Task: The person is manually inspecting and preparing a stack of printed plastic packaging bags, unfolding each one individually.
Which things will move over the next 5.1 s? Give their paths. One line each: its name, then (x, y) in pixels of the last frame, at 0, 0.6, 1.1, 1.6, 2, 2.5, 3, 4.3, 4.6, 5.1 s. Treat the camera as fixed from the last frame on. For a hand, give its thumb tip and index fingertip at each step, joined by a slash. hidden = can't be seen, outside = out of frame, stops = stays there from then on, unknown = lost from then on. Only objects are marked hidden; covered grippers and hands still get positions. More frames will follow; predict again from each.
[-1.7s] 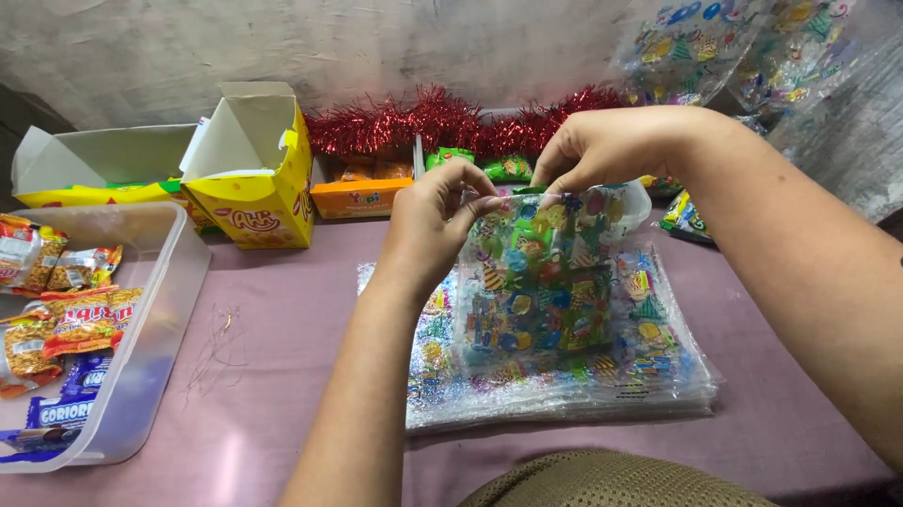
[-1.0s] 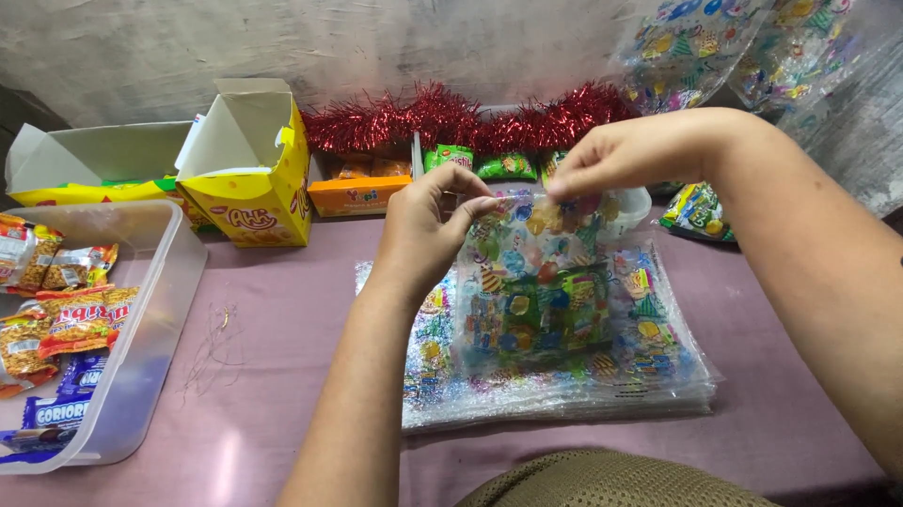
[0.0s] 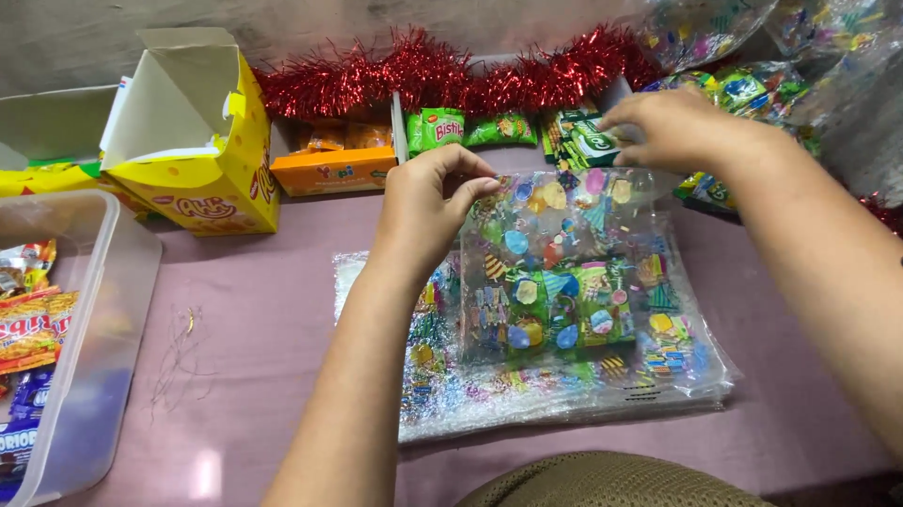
clear balloon-print goody bag: (550, 268) (550, 266) (560, 281) (550, 293) (554, 302) (442, 299) (401, 250) (402, 237) (402, 237) (408, 259)
lime green snack packet: (593, 142) (610, 102) (570, 158) (554, 305) hidden hidden hidden hidden hidden hidden
left hand: (495, 185)/(493, 179) (503, 180)/(501, 176) (526, 191)/(519, 181) (511, 208)/(503, 201) (488, 220)/(469, 190) (345, 204)/(322, 186) (349, 154)/(335, 147) (368, 129)/(339, 158) (342, 127)/(337, 133) (342, 123)/(296, 95)
right hand: (616, 165)/(600, 129) (635, 73)/(631, 70) (564, 137)/(561, 149) (561, 215)/(535, 217) (572, 219)/(597, 237) (475, 199)/(459, 209) (416, 165)/(404, 174) (422, 158)/(409, 166) (421, 162)/(410, 168) (433, 177)/(424, 186)

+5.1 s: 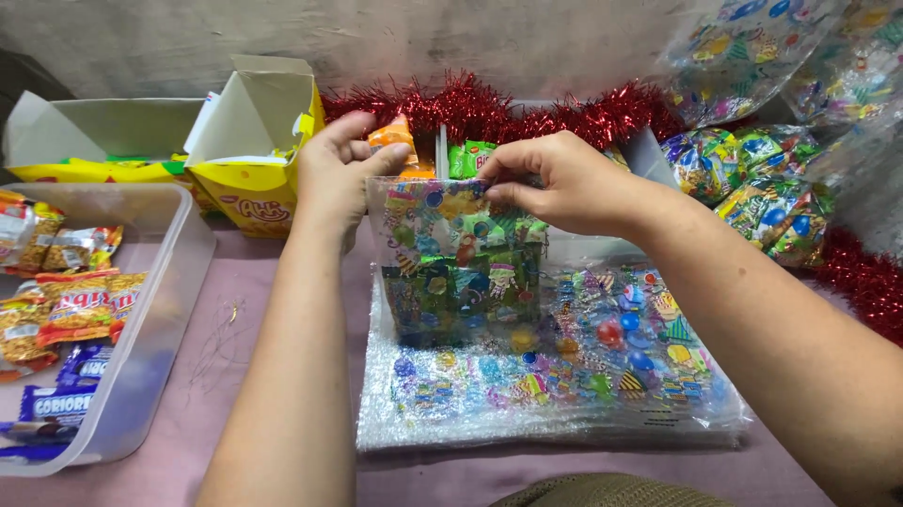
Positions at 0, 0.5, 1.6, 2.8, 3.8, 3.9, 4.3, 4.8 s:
clear balloon-print goody bag: (460, 263) (471, 295) (482, 324) (493, 246) (560, 298) (551, 296) (510, 306) (548, 280)
small orange candy packet: (392, 141) (431, 169) (470, 309) hidden hidden hidden hidden hidden
left hand: (409, 144)/(369, 118) (463, 216)/(449, 173) (513, 212)/(469, 239) (470, 225)/(452, 223) (544, 326)/(522, 315) (527, 323)/(505, 302) (476, 330)/(451, 286) (515, 286)/(476, 316)
right hand: (490, 193)/(481, 201) (501, 223)/(481, 220) (514, 258)/(485, 223) (571, 244)/(584, 161) (605, 301)/(594, 321) (570, 303)/(563, 327) (561, 329)/(550, 317) (615, 275)/(605, 269)

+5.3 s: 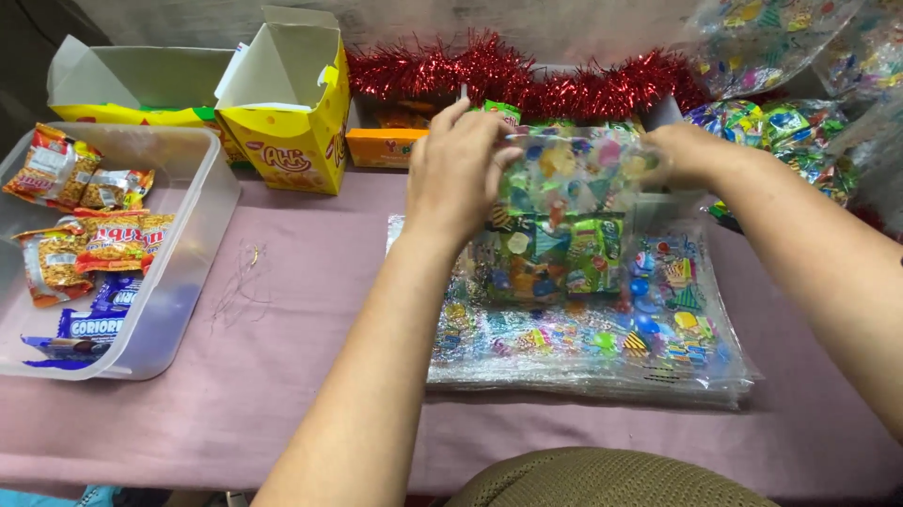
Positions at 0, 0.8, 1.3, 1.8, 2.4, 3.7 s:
clear balloon-print goody bag: (560, 218) (555, 238) (555, 248) (550, 232) (564, 219) (585, 167)
dark green snack packet: hidden (603, 114) (577, 221) hidden hidden hidden
left hand: (518, 149)/(508, 140) (568, 168)/(558, 159) (581, 185)/(570, 173) (554, 199)/(493, 134) (547, 236)/(541, 214) (538, 187)/(519, 141)
right hand: (639, 187)/(642, 165) (620, 87)/(614, 87) (587, 203)/(570, 222) (599, 185)/(590, 180) (608, 179)/(595, 168) (648, 225)/(680, 194)

